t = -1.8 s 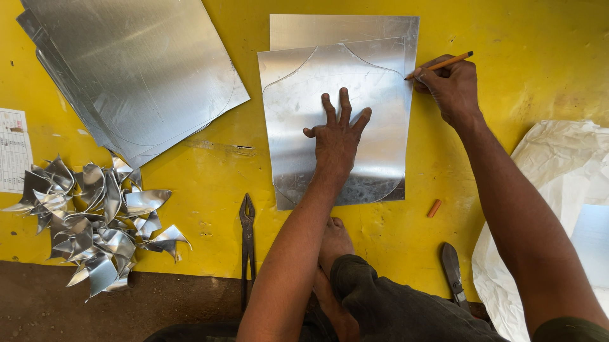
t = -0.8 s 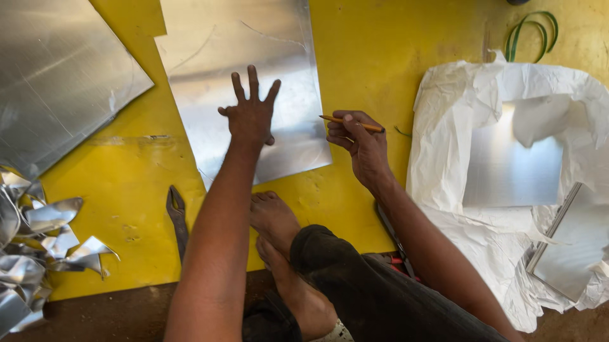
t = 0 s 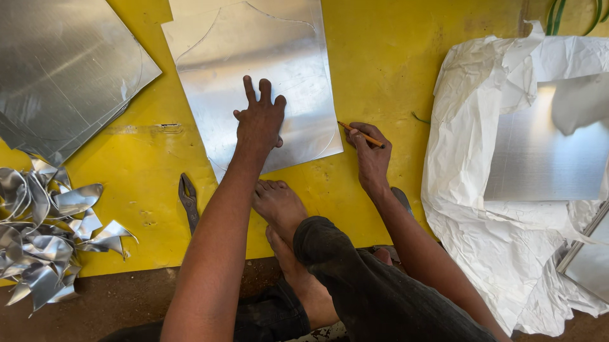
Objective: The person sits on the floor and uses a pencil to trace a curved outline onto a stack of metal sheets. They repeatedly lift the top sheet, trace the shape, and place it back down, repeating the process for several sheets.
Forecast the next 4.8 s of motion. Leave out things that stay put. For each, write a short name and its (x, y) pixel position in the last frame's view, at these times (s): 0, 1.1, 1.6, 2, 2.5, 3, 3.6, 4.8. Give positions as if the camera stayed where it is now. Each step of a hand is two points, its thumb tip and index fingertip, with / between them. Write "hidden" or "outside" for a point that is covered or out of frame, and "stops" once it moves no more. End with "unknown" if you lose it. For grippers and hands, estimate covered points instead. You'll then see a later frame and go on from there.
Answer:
orange pencil: (362, 135) (348, 157) (325, 176) (303, 188) (194, 190) (194, 186) (201, 181) (285, 201)
left hand: (276, 144)/(276, 105) (275, 143)/(275, 107) (273, 142)/(275, 108) (272, 117)/(278, 98) (273, 125)/(275, 102) (269, 132)/(269, 103) (273, 125)/(277, 98) (241, 122)/(241, 113)
right hand: (353, 128)/(350, 124) (339, 153)/(340, 146) (316, 173)/(317, 166) (295, 187)/(293, 179) (210, 224)/(187, 181) (211, 221)/(191, 175) (213, 217)/(200, 181) (274, 195)/(268, 182)

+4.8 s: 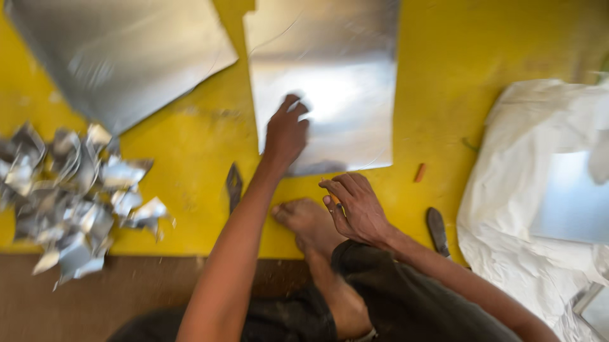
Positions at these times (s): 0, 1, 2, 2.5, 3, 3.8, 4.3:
orange pencil: (341, 207) (425, 171) hidden hidden hidden hidden hidden
curved metal template: (324, 90) (348, 117) (489, 125) (487, 128) (486, 123) (491, 128) (500, 141)
rectangular metal sheet: (323, 87) (315, 97) (327, 85) outside (115, 18) stops
left hand: (303, 123)/(305, 113) (274, 139)/(271, 134) (260, 167)/(266, 152) (45, 162)/(64, 139) (223, 240)/(225, 229) (320, 302)/(302, 301) (304, 261)/(296, 261)
right hand: (330, 200)/(326, 186) (417, 124)/(410, 127) (532, 149)/(518, 163) (550, 152)/(537, 165) (543, 144)/(532, 156) (554, 151)/(547, 157) (557, 177)/(548, 201)

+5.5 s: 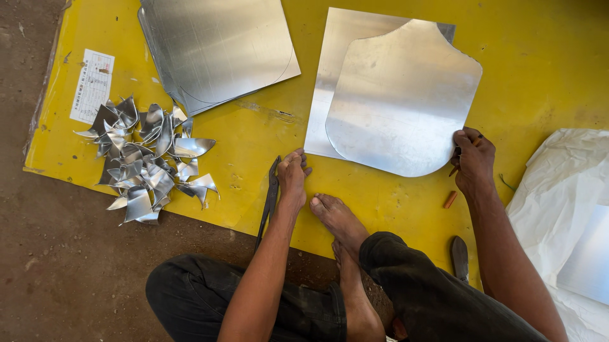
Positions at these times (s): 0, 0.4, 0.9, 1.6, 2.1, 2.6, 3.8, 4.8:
orange pencil: (464, 157) hidden hidden (454, 139) (449, 133) (455, 136) stops
curved metal template: (402, 101) (392, 108) (394, 100) (377, 107) (374, 105) (374, 107) stops
rectangular metal sheet: (379, 87) (381, 92) (383, 86) (377, 108) stops
left hand: (296, 155)/(302, 150) (298, 145)/(302, 152) (308, 139)/(303, 127) (305, 148)/(300, 141) (309, 127)/(305, 124) stops
right hand: (457, 137)/(451, 135) (402, 155)/(399, 149) (418, 140)/(419, 124) (438, 139)/(442, 123) (433, 132)/(439, 123) (434, 133)/(439, 130) stops

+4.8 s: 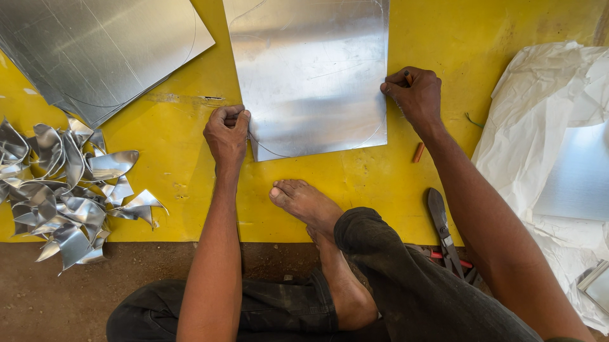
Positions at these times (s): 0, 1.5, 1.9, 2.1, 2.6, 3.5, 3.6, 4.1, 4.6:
orange pencil: (409, 79) (407, 77) (407, 75) (406, 74) (348, 44) outside outside stops
left hand: (245, 113)/(241, 110) (246, 110)/(241, 107) (246, 109)/(240, 108) (271, 88)/(259, 71) (301, 78)/(313, 28) (314, 81)/(319, 28) (312, 83)/(318, 28) (315, 90)/(317, 28) (318, 88)/(316, 23)
right hand: (382, 86)/(388, 81) (384, 84)/(389, 80) (383, 84)/(391, 80) (383, 85)/(393, 80) (387, 61)/(391, 59) outside outside outside outside

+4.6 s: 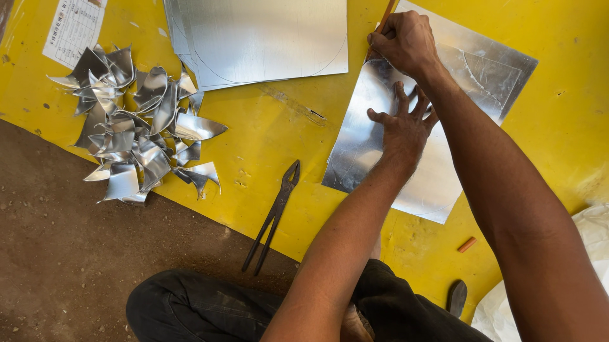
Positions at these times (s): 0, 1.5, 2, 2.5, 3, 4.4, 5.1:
orange pencil: (382, 25) (512, 35) (524, 58) (521, 64) (551, 107) (491, 243) (489, 241)
left hand: (408, 152)/(440, 100) (398, 147)/(434, 106) (399, 138)/(432, 109) (395, 143)/(430, 110) (397, 141)/(430, 110) (393, 162)/(430, 116) (379, 184)/(425, 147)
right hand: (359, 26)/(366, 27) (490, 13)/(489, 22) (513, 25)/(511, 37) (503, 37)/(504, 46) (532, 89)/(538, 96) (496, 232)/(485, 220) (499, 228)/(485, 215)

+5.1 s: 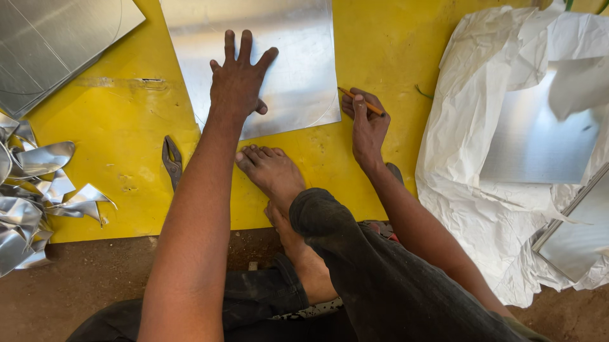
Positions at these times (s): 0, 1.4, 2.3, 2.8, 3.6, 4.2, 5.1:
orange pencil: (362, 102) (309, 152) (189, 133) (189, 131) hidden hidden hidden
left hand: (260, 111)/(274, 49) (265, 110)/(275, 43) (261, 105)/(270, 39) (260, 105)/(272, 38) (246, 87)/(276, 39) (263, 105)/(274, 44) (210, 84)/(184, 82)
right hand: (357, 82)/(349, 79) (299, 146)/(299, 131) (197, 155)/(185, 130) (196, 151)/(185, 127) (241, 177)/(237, 154) (256, 171)/(244, 154) (342, 68)/(343, 71)

